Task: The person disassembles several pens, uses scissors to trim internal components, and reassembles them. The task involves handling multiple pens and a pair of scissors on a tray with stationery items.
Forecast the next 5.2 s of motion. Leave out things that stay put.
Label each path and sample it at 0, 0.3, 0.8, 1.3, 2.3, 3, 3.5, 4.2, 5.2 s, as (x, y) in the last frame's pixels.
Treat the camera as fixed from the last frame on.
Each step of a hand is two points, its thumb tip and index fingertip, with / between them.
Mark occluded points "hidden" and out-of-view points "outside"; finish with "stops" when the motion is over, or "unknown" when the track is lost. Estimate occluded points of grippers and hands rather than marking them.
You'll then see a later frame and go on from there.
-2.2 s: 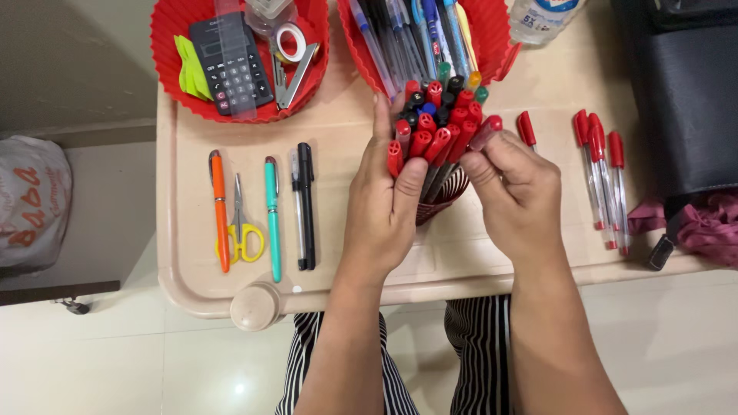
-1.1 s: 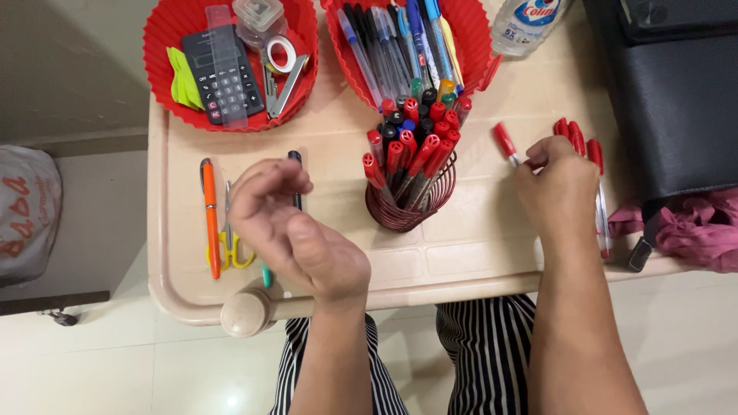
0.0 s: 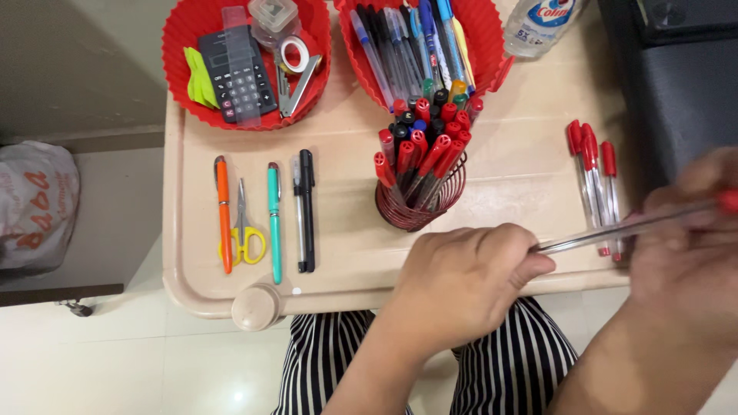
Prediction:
clear pen with red cap: (640, 226) (603, 177) (456, 180) (423, 173) hidden hidden hidden hidden hidden
clear pen with red cap: (597, 181) (597, 181) (597, 181) (597, 181) (597, 181) (597, 181) (595, 178) (512, 159) (496, 210)
left hand: (546, 267)/(516, 256) (378, 185)/(358, 176) (413, 177)/(397, 162) (420, 183)/(399, 168) (431, 184)/(370, 141) (423, 186)/(355, 135) (411, 222)/(377, 209) (552, 232)/(525, 184) (585, 342)/(546, 303)
right hand: outside/(731, 200) (667, 193)/(644, 184) (463, 176)/(503, 153) (444, 172)/(454, 151) (470, 157)/(483, 129) (476, 168)/(483, 157) (581, 183)/(599, 173) (543, 192)/(540, 179) (475, 215)/(465, 197)

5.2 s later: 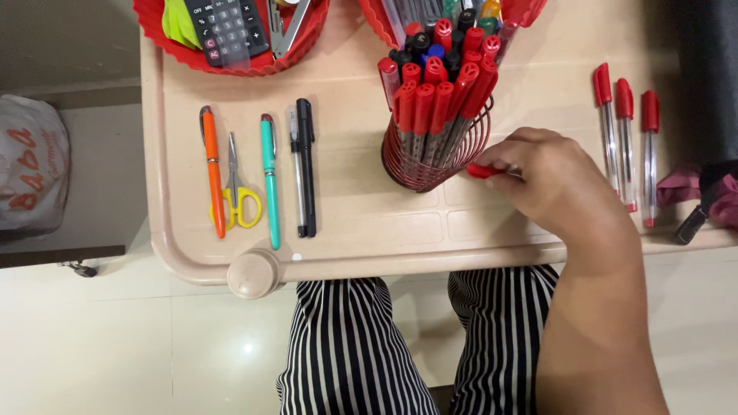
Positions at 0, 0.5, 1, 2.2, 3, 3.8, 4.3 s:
red wire pen holder with pens: (436, 129) (436, 129) (436, 129) (444, 126) (453, 116) (438, 121) (438, 121)
clear pen with red cap: (519, 176) (585, 181) (574, 202) (496, 133) hidden hidden hidden
clear pen with red cap: (609, 130) (609, 130) (609, 130) (609, 130) (609, 130) (610, 137) (528, 180)
left hand: (647, 349)/(594, 296) (642, 315)/(586, 253) (616, 210)/(572, 200) (454, 136)/(388, 74) (458, 134)/(382, 58) (432, 166)/(333, 97) (550, 213)/(527, 180)
right hand: (493, 182)/(482, 161) (599, 138)/(624, 86) (631, 152)/(603, 167) (530, 103)/(572, 71) (488, 110)/(522, 45) (597, 132)/(616, 118) (534, 179)/(530, 164)

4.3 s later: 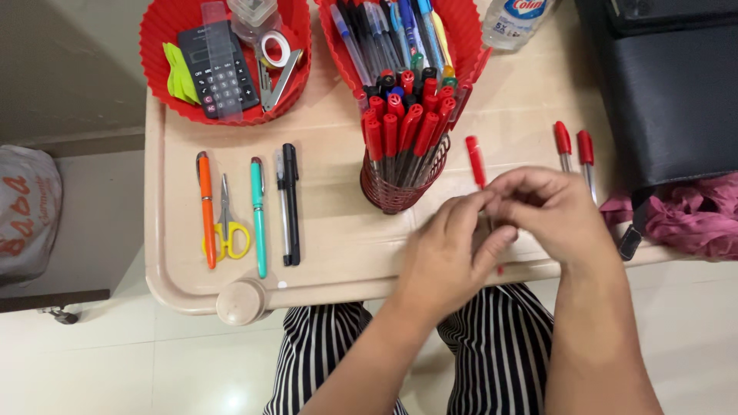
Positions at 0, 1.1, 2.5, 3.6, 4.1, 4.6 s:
red wire pen holder with pens: (405, 156) (405, 156) (415, 159) (424, 152) stops
clear pen with red cap: (485, 204) (545, 190) hidden hidden hidden hidden
left hand: (504, 231)/(482, 203) (488, 231)/(470, 239) (444, 194)/(374, 126) (441, 171)/(405, 116) (457, 191)/(402, 113) (439, 175)/(410, 119)
right hand: (496, 205)/(492, 192) (620, 150)/(609, 142) (452, 156)/(466, 128) (455, 150)/(467, 118) (458, 157)/(463, 112) (457, 157)/(460, 119)

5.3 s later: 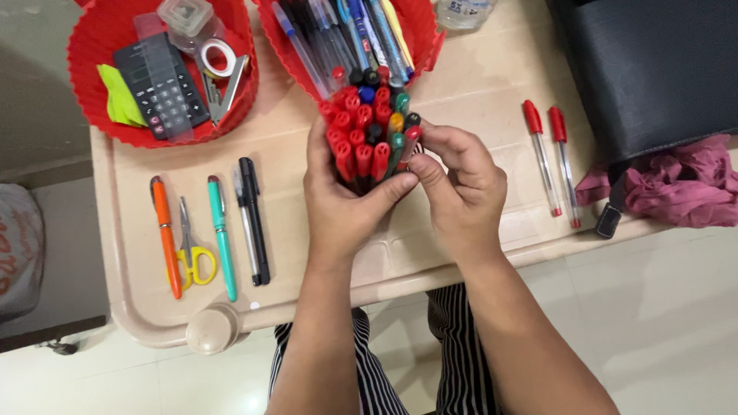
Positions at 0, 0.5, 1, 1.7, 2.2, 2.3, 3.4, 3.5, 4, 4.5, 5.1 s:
clear pen with red cap: (542, 159) (541, 155) (547, 141) (516, 204) (570, 146) (514, 140) (381, 156) (381, 156) (381, 156) hidden hidden
left hand: (415, 180)/(341, 108) (404, 178)/(341, 112) (359, 172)/(284, 130) (505, 238)/(480, 214) (403, 226)/(389, 234) (363, 198)/(324, 166) (402, 170)/(348, 116) (401, 172)/(348, 119) (401, 184)/(345, 105) (424, 200)/(345, 109) (428, 181)/(351, 109)
right hand: (411, 157)/(420, 134) (533, 136)/(542, 116) (561, 113)/(575, 77) (620, 181)/(562, 160) (594, 145)/(635, 112) (539, 132)/(596, 100) (440, 129)/(440, 92) (433, 140)/(431, 104) (417, 170)/(432, 124) (418, 169)/(433, 129) (424, 163)/(438, 113)

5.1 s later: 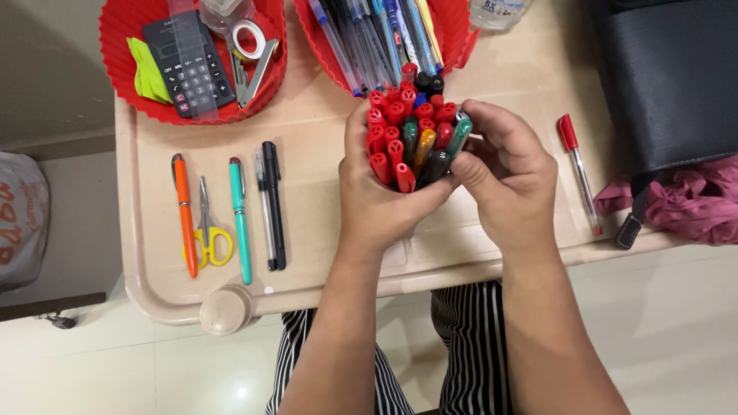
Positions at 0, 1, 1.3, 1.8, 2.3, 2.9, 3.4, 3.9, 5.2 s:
red wire pen holder with pens: (415, 150) (410, 161) (410, 161) (410, 161) (410, 161) (412, 160) (418, 151) (426, 151) (578, 69)
clear pen with red cap: (581, 174) (598, 159) (592, 196) (669, 249) (528, 167) (436, 165) (454, 177) (454, 177) hidden
left hand: (459, 175)/(386, 97) (364, 201)/(290, 159) (543, 239)/(500, 210) (623, 278)/(559, 265) (413, 173)/(333, 105) (434, 169)/(368, 110) (446, 176)/(377, 102) (447, 187)/(386, 108) (389, 177)/(373, 165)
right hand: (456, 157)/(474, 107) (610, 110)/(609, 82) (686, 146)/(625, 135) (643, 176)/(629, 157) (563, 162)/(605, 136) (445, 153)/(461, 140) (469, 176)/(482, 100) (421, 197)/(481, 100) (544, 115)/(648, 58)

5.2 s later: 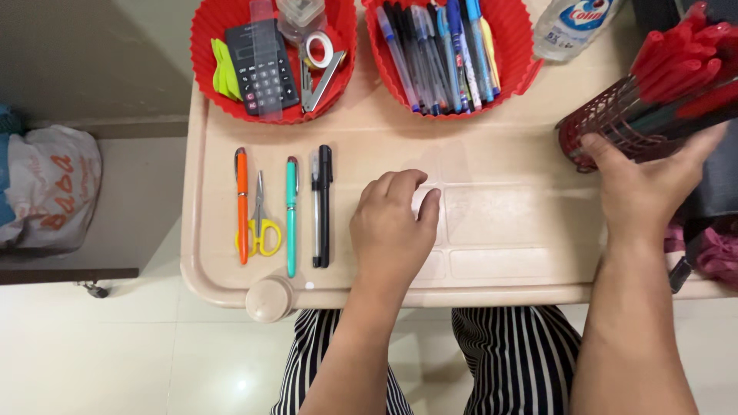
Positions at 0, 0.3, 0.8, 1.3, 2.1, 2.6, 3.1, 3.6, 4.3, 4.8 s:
red wire pen holder with pens: (640, 110) (620, 115) stops
yellow-handled scissors: (258, 219) (258, 219) (258, 219) (261, 212) (410, 207) (523, 184) stops
orange pen: (242, 205) (242, 205) (242, 205) (231, 197) (227, 199) (227, 199) (229, 195) (365, 164) (430, 206) (423, 197)
teal pen: (292, 216) (292, 216) (292, 216) (292, 216) (292, 216) (295, 209) (304, 206) stops
left hand: (435, 192)/(421, 179) (354, 197)/(343, 180) (284, 208)/(270, 202) (271, 216)/(256, 204) (419, 196)/(412, 187) (296, 221)/(282, 208) (273, 206)/(257, 186) (365, 184)/(358, 163) (398, 171)/(396, 158) (392, 167)/(393, 156)
right hand: (590, 150)/(707, 106) (675, 163)/(695, 155) (532, 170)/(549, 166) (512, 178)/(525, 172) (410, 254)/(415, 197) (501, 209)/(529, 185) (518, 190)/(536, 179) (445, 208)/(442, 189) (452, 222)/(440, 212) (438, 212)/(425, 220)

